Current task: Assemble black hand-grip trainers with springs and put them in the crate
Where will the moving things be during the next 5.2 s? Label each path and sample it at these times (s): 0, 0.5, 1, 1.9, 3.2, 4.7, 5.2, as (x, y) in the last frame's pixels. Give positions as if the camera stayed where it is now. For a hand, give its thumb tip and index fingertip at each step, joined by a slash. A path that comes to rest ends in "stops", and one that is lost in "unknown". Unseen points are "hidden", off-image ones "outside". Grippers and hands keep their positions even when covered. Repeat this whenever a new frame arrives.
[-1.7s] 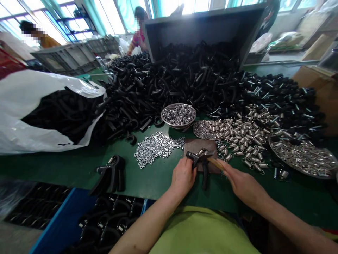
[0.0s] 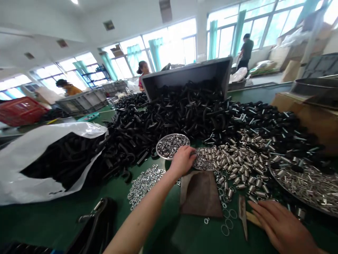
wooden-handled hammer: (256, 220) (281, 235) stops
black grip handle with adjusting screw: hidden (218, 123) (193, 149) (171, 184) (183, 248) (196, 210) (199, 225)
steel coil spring: hidden hidden hidden (224, 188) (208, 247) (205, 203) (202, 211)
left hand: (194, 155)/(195, 151) (216, 126)/(221, 123) (194, 148)/(193, 146) (166, 186)/(171, 184) (207, 252)/(204, 237) (207, 211)/(206, 211) (207, 228)/(208, 230)
right hand: (262, 217)/(250, 205) (260, 179)/(250, 174) (233, 148)/(236, 149) (225, 190)/(222, 186) (207, 240)/(209, 233) (203, 207)/(201, 201) (200, 199)/(202, 202)

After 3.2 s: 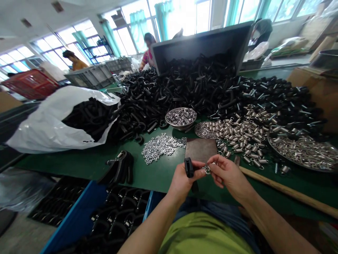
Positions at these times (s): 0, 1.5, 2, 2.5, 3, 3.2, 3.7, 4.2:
black grip handle with adjusting screw: (190, 170) (199, 157) (201, 164) (189, 163) (189, 163) (190, 162) (194, 158) (202, 154)
steel coil spring: (208, 169) (207, 152) (204, 157) (188, 147) (190, 147) (190, 146) (192, 144) (204, 146)
left hand: (207, 171)/(205, 166) (208, 157)/(207, 159) (207, 164)/(207, 168) (192, 151)/(196, 159) (193, 149)/(197, 158) (193, 148)/(198, 157) (192, 143)/(201, 155) (206, 148)/(208, 158)
right hand: (208, 163)/(209, 164) (205, 154)/(204, 151) (203, 150)/(204, 154) (204, 129)/(202, 130) (207, 131)/(206, 132) (207, 135)/(207, 135) (202, 139)/(201, 143) (210, 138)/(208, 142)

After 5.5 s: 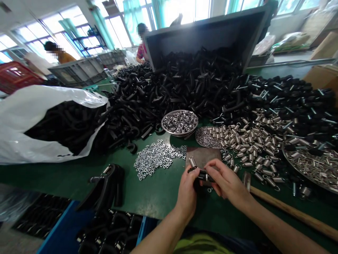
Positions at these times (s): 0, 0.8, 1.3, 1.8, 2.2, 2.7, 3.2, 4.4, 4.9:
black grip handle with adjusting screw: (200, 178) (195, 178) (197, 170) (202, 172) (202, 172) (202, 173) (203, 174) (195, 175) (188, 172)
steel coil spring: (192, 163) (189, 162) (197, 156) (206, 163) (207, 163) hidden hidden hidden hidden
left hand: (197, 169)/(200, 171) (193, 168)/(197, 165) (206, 173)/(191, 164) (209, 184)/(200, 166) (208, 185)/(200, 165) (208, 184)/(200, 167) (209, 184)/(202, 160) (186, 160)/(197, 161) (197, 180)/(193, 162)
right hand: (207, 169)/(204, 172) (204, 177)/(199, 169) (207, 166)/(205, 172) (205, 139)/(202, 142) (204, 137)/(201, 137) (202, 159)/(203, 162) (203, 157)/(203, 161) (205, 165)/(203, 166) (197, 171)/(195, 169)

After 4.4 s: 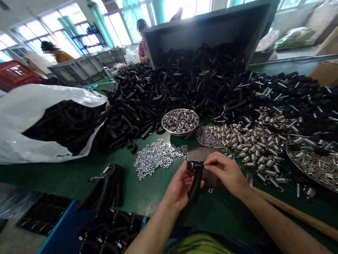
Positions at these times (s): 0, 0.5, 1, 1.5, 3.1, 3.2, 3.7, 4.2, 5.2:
wooden-handled hammer: (272, 200) (272, 200) (272, 200) (267, 193) (262, 212) stops
black grip handle with adjusting screw: (196, 176) (189, 173) (191, 180) (191, 181) (198, 181) (212, 189) (216, 196) (218, 203) (219, 202)
black hooked grip handle: hidden hidden hidden hidden hidden (124, 149) (127, 138) (174, 181) (189, 187)
left hand: (186, 160)/(198, 162) (198, 181)/(194, 163) (199, 193)/(194, 171) (199, 192)/(191, 172) (216, 192)/(201, 172) (221, 200)/(210, 174) (133, 142)/(135, 143) (175, 158)/(175, 159) (219, 205)/(198, 178)
right hand: (206, 166)/(205, 167) (198, 172)/(195, 170) (233, 185)/(228, 178) (271, 202)/(266, 193) unknown

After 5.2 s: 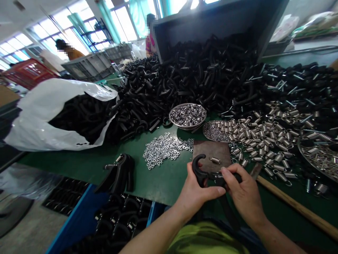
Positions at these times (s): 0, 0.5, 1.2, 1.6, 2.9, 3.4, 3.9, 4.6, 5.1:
black grip handle with adjusting screw: (227, 185) (210, 180) (208, 190) (210, 187) (217, 176) (221, 171) stops
black hooked grip handle: (199, 171) (190, 171) (193, 176) (196, 173) (203, 161) (201, 168) stops
steel coil spring: (215, 161) (214, 160) (215, 175) (210, 171) (210, 159) stops
left hand: (226, 190)/(205, 167) (208, 181)/(195, 163) (204, 195)/(201, 164) (211, 193)/(201, 155) (216, 165)/(209, 147) unknown
right hand: (222, 169)/(224, 179) (214, 164)/(212, 166) (215, 183)/(210, 178) (207, 172)/(204, 170) (214, 158)/(218, 161) (216, 126)/(215, 126) (219, 126)/(217, 127) (220, 124)/(218, 123) (214, 148)/(212, 151)

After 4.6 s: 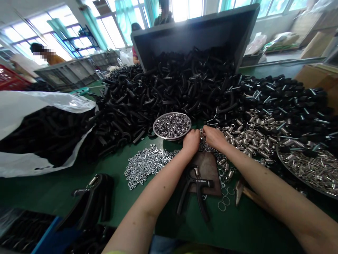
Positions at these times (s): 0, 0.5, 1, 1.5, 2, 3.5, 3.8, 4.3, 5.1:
wooden-handled hammer: (250, 195) (250, 195) (250, 195) (259, 205) (210, 182) (246, 200) stops
black grip handle with adjusting screw: (201, 193) (201, 193) (198, 201) (199, 200) (199, 201) (187, 186) (187, 186) (187, 186) (185, 185)
black hooked grip handle: (186, 185) (184, 188) (187, 180) (189, 175) (187, 176) (203, 187) stops
left hand: (197, 135)/(199, 135) (190, 170)/(190, 172) (192, 178)/(192, 179) (190, 190)/(196, 179) (186, 193)/(195, 178) (192, 149)/(193, 149) (195, 143)/(195, 143) (195, 152)/(193, 150) (197, 180)/(196, 179)
right hand: (205, 134)/(203, 132) (199, 162)/(197, 164) (194, 166)/(195, 169) (264, 212)/(267, 204) (221, 182)/(212, 170) (209, 145)/(209, 147) (209, 143)/(208, 143) (199, 164)/(198, 165) (198, 166)/(196, 163)

